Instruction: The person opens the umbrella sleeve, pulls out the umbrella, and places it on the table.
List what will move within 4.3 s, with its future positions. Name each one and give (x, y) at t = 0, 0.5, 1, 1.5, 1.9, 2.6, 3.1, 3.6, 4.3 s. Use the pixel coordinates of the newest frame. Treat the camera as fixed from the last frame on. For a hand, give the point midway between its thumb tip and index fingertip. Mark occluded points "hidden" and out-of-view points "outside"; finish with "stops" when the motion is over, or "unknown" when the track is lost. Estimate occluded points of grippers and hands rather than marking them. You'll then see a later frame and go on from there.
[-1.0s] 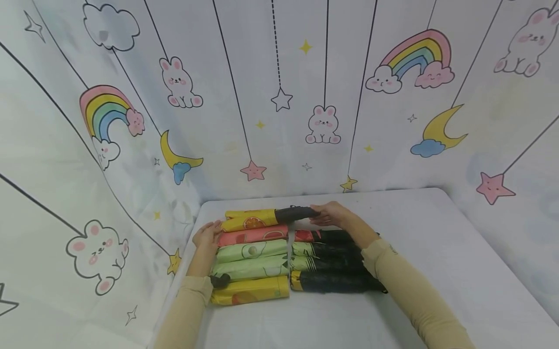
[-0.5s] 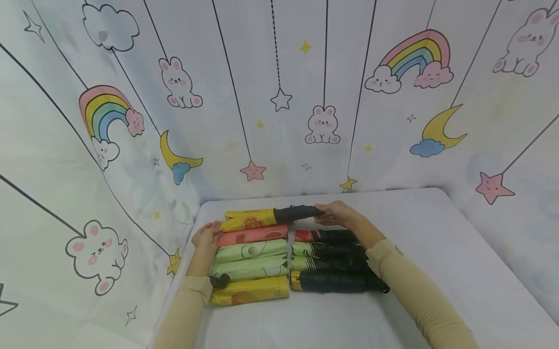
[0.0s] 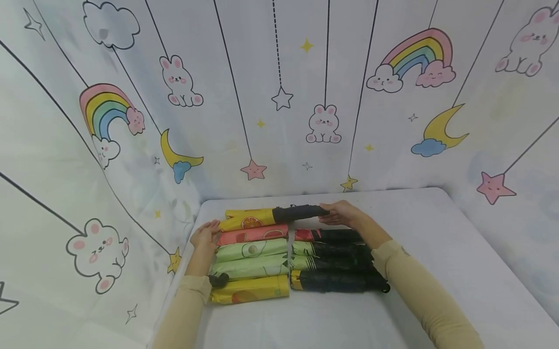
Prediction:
black folded umbrella with orange-yellow trim: (300, 212) (303, 212) (307, 213) (311, 213) (315, 214) (319, 215) (325, 217) (329, 219) (331, 221)
right hand: (321, 209) (326, 209) (330, 209) (334, 209) (340, 211) (349, 211) (356, 214) (362, 215) (365, 216)

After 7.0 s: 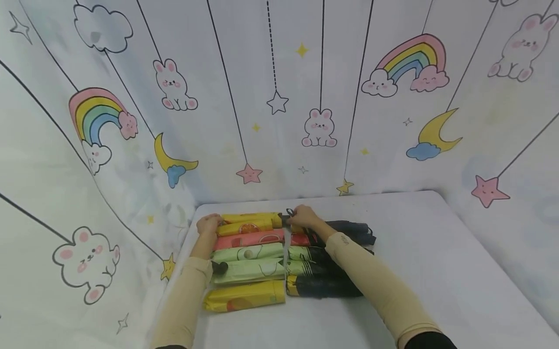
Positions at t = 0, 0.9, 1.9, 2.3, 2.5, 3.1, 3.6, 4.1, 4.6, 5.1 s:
black folded umbrella with yellow trim: (285, 218) (279, 212) (280, 210) (281, 210) (282, 210) (285, 209) (287, 209) (289, 209) (292, 208) (294, 208)
right hand: (292, 222) (285, 211) (286, 206) (288, 205) (290, 205) (295, 205) (299, 205) (303, 204) (308, 203) (311, 202)

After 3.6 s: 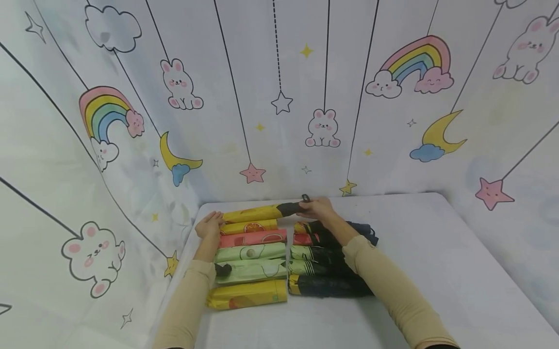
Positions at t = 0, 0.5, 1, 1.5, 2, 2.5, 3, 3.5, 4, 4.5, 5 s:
black folded umbrella with yellow trim: (290, 208) (292, 209) (295, 207) (297, 207) (298, 208) (301, 208) (302, 208) (303, 208) (305, 208) stops
right hand: (302, 205) (306, 204) (311, 203) (314, 202) (316, 202) (319, 203) (320, 203) (322, 203) (327, 203) (331, 202) (335, 202)

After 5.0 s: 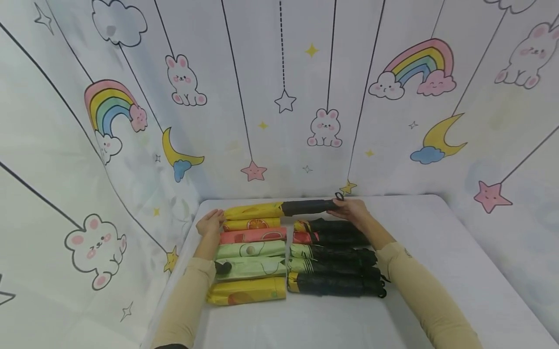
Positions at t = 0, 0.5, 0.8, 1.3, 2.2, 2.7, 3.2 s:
black folded umbrella with yellow trim: (309, 207) (312, 206) (314, 206) (318, 207) (325, 207) (330, 211) hidden
right hand: (336, 202) (339, 201) (341, 201) (346, 201) (358, 202) (361, 205) unknown

